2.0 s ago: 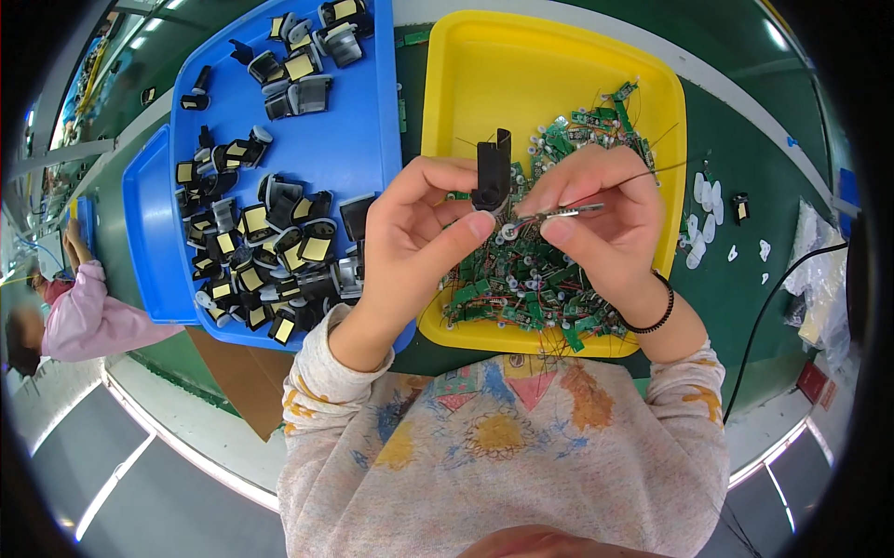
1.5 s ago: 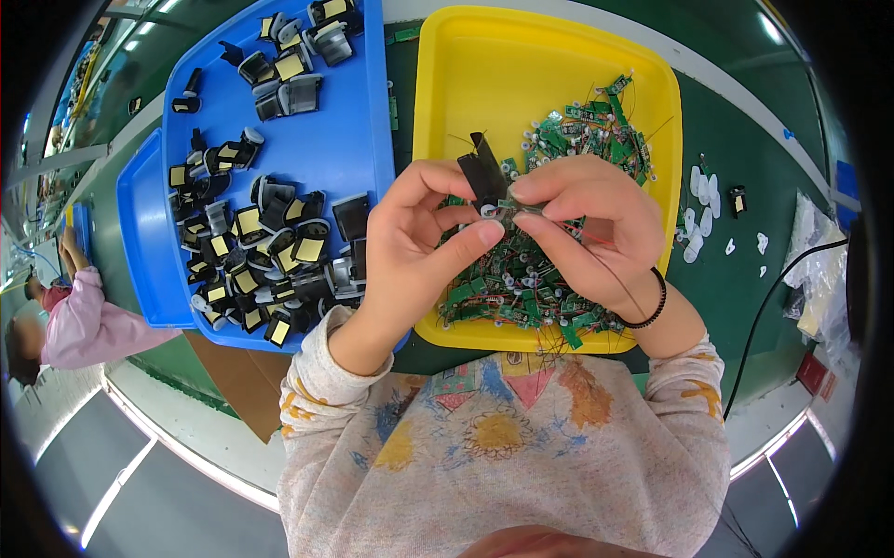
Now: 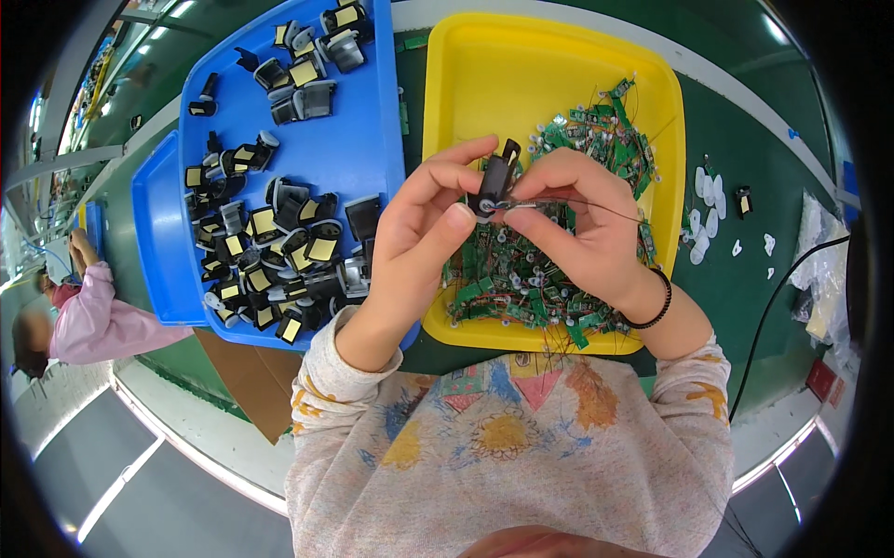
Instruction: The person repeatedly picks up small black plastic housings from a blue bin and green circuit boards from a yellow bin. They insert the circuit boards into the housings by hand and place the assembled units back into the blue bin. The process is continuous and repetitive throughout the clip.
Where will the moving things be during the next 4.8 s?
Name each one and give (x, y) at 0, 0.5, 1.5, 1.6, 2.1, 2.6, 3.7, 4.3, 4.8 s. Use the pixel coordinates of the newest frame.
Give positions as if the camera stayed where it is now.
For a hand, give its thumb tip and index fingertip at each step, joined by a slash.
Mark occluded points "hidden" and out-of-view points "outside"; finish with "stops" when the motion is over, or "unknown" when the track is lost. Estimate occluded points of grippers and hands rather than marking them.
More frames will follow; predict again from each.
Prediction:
black plastic housing with grey cap: (497, 177) (480, 195) (470, 192) (474, 194) (465, 206) (452, 208) (470, 194) (479, 197) (484, 196)
green circuit board with wires: (522, 205) (512, 217) (509, 212) (511, 213) (503, 219) (498, 221) (507, 204) (508, 202) (500, 205)
left hand: (470, 205)/(483, 187) (504, 237)/(480, 158) (500, 230)/(470, 160) (498, 234)/(473, 160) (492, 254)/(468, 173) (487, 243)/(452, 175) (477, 214)/(455, 151) (495, 226)/(466, 162) (490, 229)/(475, 162)
right hand: (515, 214)/(521, 195) (507, 221)/(509, 214) (511, 216)/(510, 206) (511, 216)/(508, 203) (507, 225)/(504, 208) (505, 223)/(506, 211) (514, 215)/(515, 198) (515, 212)/(514, 192) (508, 220)/(512, 210)

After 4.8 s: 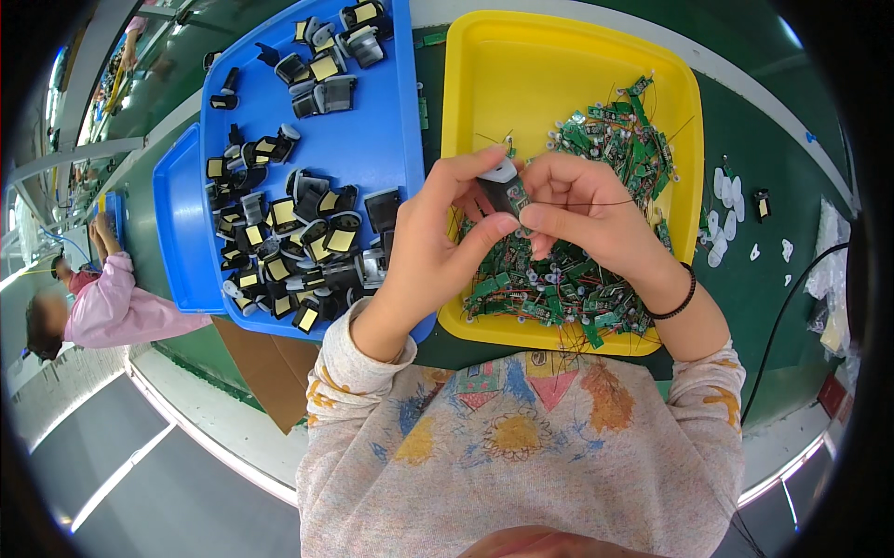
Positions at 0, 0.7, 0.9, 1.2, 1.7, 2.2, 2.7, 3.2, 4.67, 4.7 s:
black plastic housing with grey cap: (503, 188) (495, 183) (494, 177) (542, 33) outside hidden hidden hidden hidden hidden
green circuit board with wires: (518, 198) (509, 209) (508, 201) (553, 47) outside hidden hidden hidden hidden hidden
black plastic housing with grey cap: (335, 93) (335, 93) (335, 93) (353, 94) (381, 96) (373, 106) (431, 121) (483, 159) (486, 184) (484, 185)
green circuit board with wires: hidden hidden hidden hidden hidden hidden (508, 189) (532, 203) (520, 212) (518, 214)
left hand: (508, 221)/(494, 155) (492, 217)/(492, 154) (499, 212)/(497, 157) (386, 106)/(358, 68) (390, 109)/(366, 81) (393, 118)/(360, 104) (414, 131)/(432, 120) (506, 226)/(476, 179) (512, 245)/(475, 203) (514, 245)/(475, 204)
right hand: (527, 212)/(530, 203) (518, 229)/(530, 214) (523, 218)/(528, 200) (560, 63)/(563, 51) outside (525, 240)/(527, 215) (503, 209)/(507, 183) (534, 201)/(538, 191) (520, 220)/(523, 203) (519, 221)/(521, 203)

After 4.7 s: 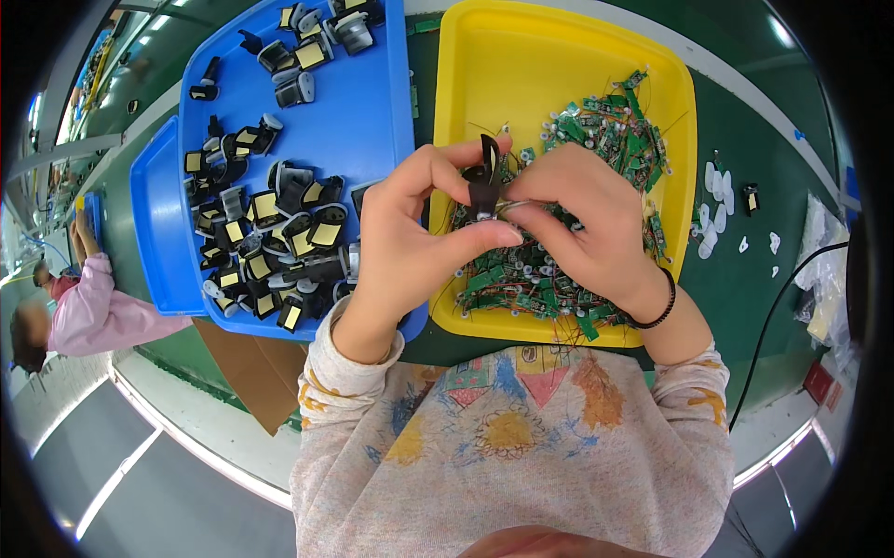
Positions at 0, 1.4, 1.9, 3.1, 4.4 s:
black plastic housing with grey cap: (486, 174) (473, 172) (491, 180) (498, 185) (496, 122)
green circuit board with wires: (518, 205) (523, 181) (525, 199) (516, 200) (527, 149)
left hand: (514, 237)/(474, 195) (474, 185)/(464, 136) (495, 191)/(492, 144) (497, 193)/(497, 140) (444, 152)/(424, 92)
right hand: (519, 212)/(522, 194) (531, 196)/(527, 174) (533, 206)/(534, 193) (521, 213)/(522, 211) (536, 157)/(535, 136)

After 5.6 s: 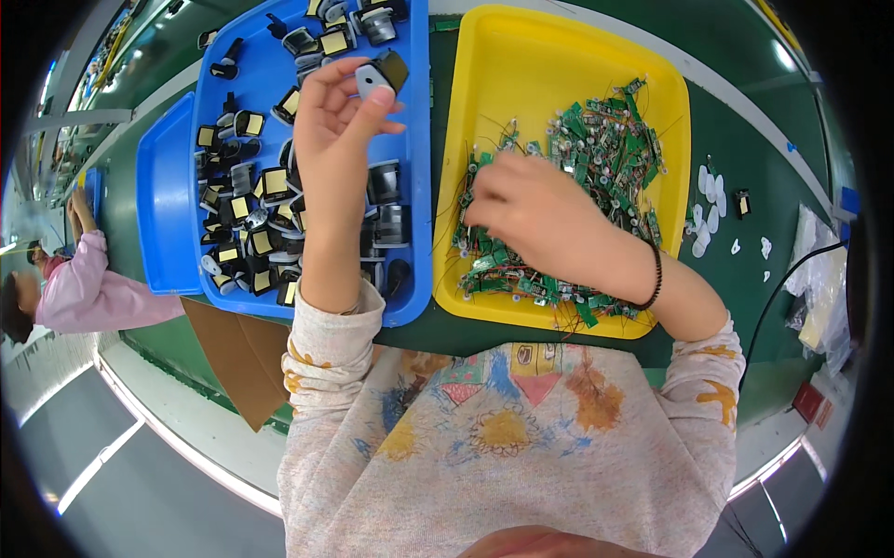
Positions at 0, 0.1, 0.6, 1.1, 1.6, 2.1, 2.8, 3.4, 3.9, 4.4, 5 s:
black plastic housing with grey cap: (381, 77) (398, 80) (528, 135) (526, 145) (509, 136) (507, 132) (520, 156) (494, 154) (487, 175) (482, 168) (473, 156)
green circuit board with wires: hidden hidden (561, 138) (558, 152) (555, 164) (544, 183) (534, 198) (536, 177) (529, 188) (527, 191) (519, 179)
left hand: (380, 90)/(361, 64) (408, 98)/(381, 76) (510, 174)/(509, 136) (527, 198)/(511, 156) (520, 190)/(501, 149) (500, 171)/(495, 141) (503, 188)/(499, 167) (523, 211)/(481, 169) (520, 217)/(476, 171) (520, 208)/(481, 162) (464, 145)/(461, 109)
right hand: (499, 227)/(488, 217) (486, 239)/(477, 229) (576, 140)/(546, 139) (565, 161)/(540, 134) (552, 163)/(561, 150) (537, 186)/(545, 169) (524, 205)/(533, 184) (534, 182)/(541, 167) (531, 192)/(535, 179) (525, 198)/(531, 183) (525, 186)/(522, 176)

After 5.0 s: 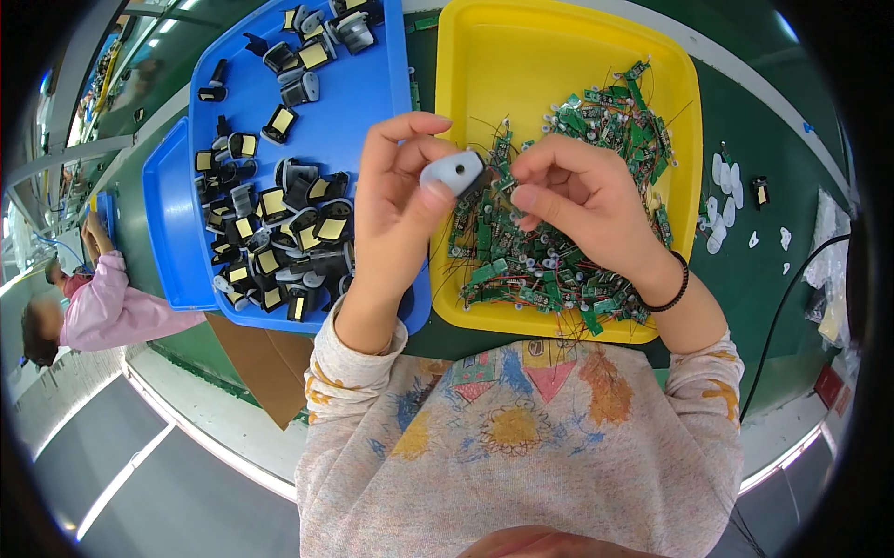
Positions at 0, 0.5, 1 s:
black plastic housing with grey cap: (455, 173) (484, 170) (488, 171)
left hand: (441, 165)/(439, 122) (493, 192)/(469, 127) (500, 203)/(478, 136)
right hand: (515, 198)/(512, 186) (525, 177)/(525, 171) (515, 188)/(513, 183)

